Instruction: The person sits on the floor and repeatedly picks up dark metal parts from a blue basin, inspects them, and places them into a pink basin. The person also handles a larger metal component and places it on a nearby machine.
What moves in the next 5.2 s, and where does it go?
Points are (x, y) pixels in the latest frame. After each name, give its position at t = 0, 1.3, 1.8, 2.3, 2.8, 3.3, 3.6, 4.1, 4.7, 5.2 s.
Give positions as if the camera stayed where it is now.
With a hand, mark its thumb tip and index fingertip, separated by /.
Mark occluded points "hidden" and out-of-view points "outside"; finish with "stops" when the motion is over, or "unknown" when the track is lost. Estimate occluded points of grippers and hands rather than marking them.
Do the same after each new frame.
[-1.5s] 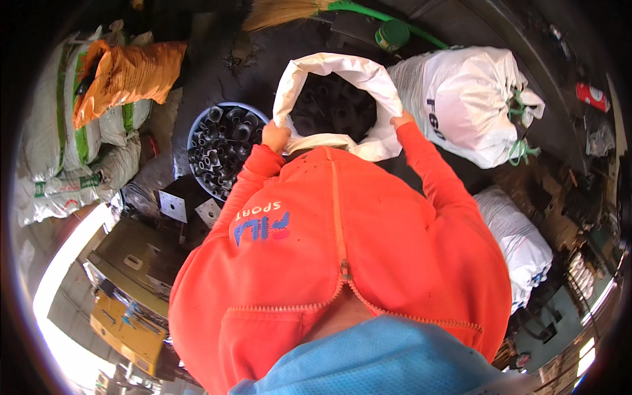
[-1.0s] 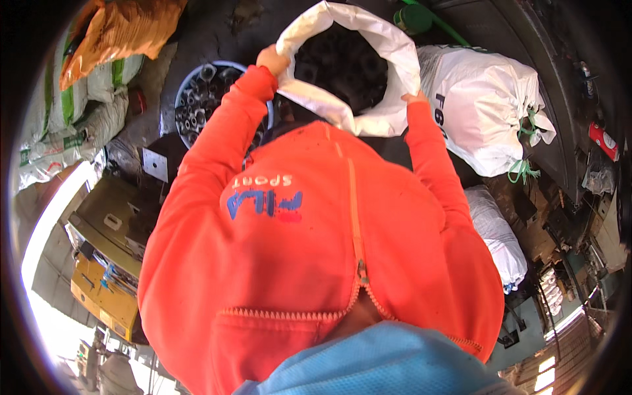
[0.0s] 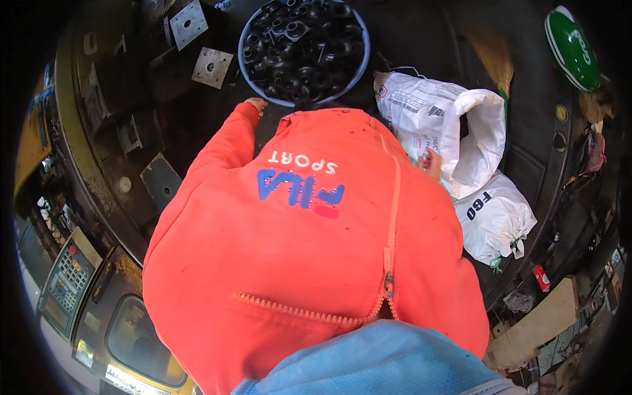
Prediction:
bunch of black flanged horn parts: hidden hidden (350, 55) (350, 52) (342, 81) (323, 70) (323, 67) (346, 65) (470, 156) hidden
bunch of black flanged horn parts: hidden hidden hidden (287, 58) (281, 51) (260, 61) (262, 63) (290, 43) (472, 131) hidden
left hand: (267, 104)/(264, 100) (257, 55)/(261, 46) (300, 37)/(303, 25) (276, 61)/(287, 52) (281, 52)/(278, 50) (253, 62)/(247, 61) (255, 65)/(247, 65) (279, 42)/(281, 42) (494, 115)/(491, 135) (340, 31)/(343, 32)
right hand: (418, 159)/(426, 148) (322, 83)/(336, 84) (336, 67)/(346, 65) (336, 63)/(348, 57) (343, 61)/(349, 65) (321, 53)/(328, 59) (324, 52)/(327, 60) (361, 70)/(352, 65) (478, 177)/(467, 168) (365, 115)/(367, 113)

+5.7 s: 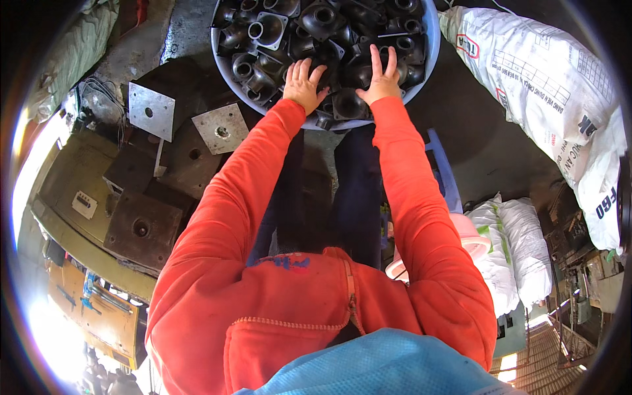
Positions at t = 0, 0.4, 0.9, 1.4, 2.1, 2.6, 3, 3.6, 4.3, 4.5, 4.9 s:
bunch of black flanged horn parts: (363, 74) (375, 57) (406, 66) (379, 112) (369, 77) (535, 157) (599, 159) hidden hidden hidden hidden
bunch of black flanged horn parts: hidden (322, 62) (331, 83) (311, 87) (308, 110) (444, 61) hidden hidden hidden hidden hidden
bunch of black flanged horn parts: hidden hidden hidden hidden hidden hidden hidden (388, 102) (354, 106) (368, 95) (370, 84)
bunch of black flanged horn parts: hidden hidden hidden hidden hidden hidden hidden hidden (321, 83) (318, 75) (319, 51)
left hand: (325, 91)/(324, 66) (323, 63)/(319, 54) (348, 62)/(338, 57) (325, 58)/(315, 62) (302, 99)/(303, 102) (432, 28)/(439, 28) unknown
right hand: (356, 92)/(370, 52) (358, 72)/(362, 52) (421, 47)/(415, 43) (372, 81)/(379, 75) (375, 57)/(377, 63) (543, 162)/(535, 141) (604, 162)/(598, 150) (397, 108)/(398, 99) (360, 102)/(380, 78) (371, 90)/(390, 62) (372, 82)/(387, 56)

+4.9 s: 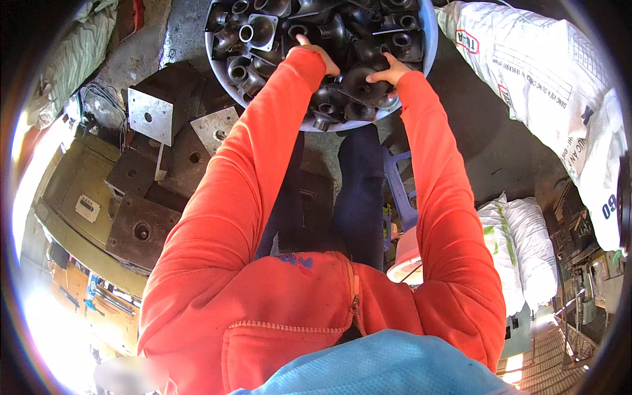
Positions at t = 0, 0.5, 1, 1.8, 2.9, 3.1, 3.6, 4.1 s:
bunch of black flanged horn parts: (367, 83) (541, 175) hidden hidden hidden hidden hidden hidden
bunch of black flanged horn parts: (314, 51) (428, 76) hidden hidden hidden hidden hidden hidden
bunch of black flanged horn parts: hidden hidden hidden outside (283, 89) (281, 90) (273, 94) (283, 89)
bunch of black flanged horn parts: hidden hidden hidden hidden (358, 24) (358, 23) (365, 18) (377, 8)
left hand: (331, 74)/(314, 62) (413, 86)/(431, 60) (610, 174)/(610, 140) (327, 9)/outside (277, 90)/(281, 78) (276, 91)/(280, 79) (267, 97)/(273, 84) (275, 94)/(280, 82)
right hand: (369, 81)/(384, 54) (558, 185)/(545, 141) (597, 158)/(598, 154) (362, 17)/outside (356, 15)/(374, 5) (353, 15)/outside (360, 9)/outside (375, 8)/outside

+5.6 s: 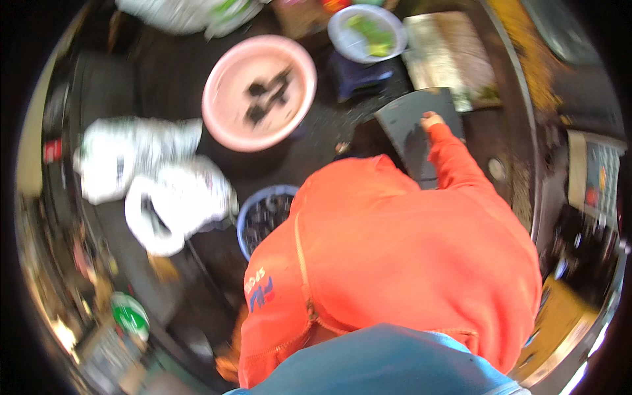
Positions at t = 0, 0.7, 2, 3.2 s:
left hand: (284, 253)/(283, 251) (375, 86)/(380, 80) outside (539, 12)/(535, 5)
right hand: (420, 119)/(424, 115) (562, 81)/(581, 109) unknown

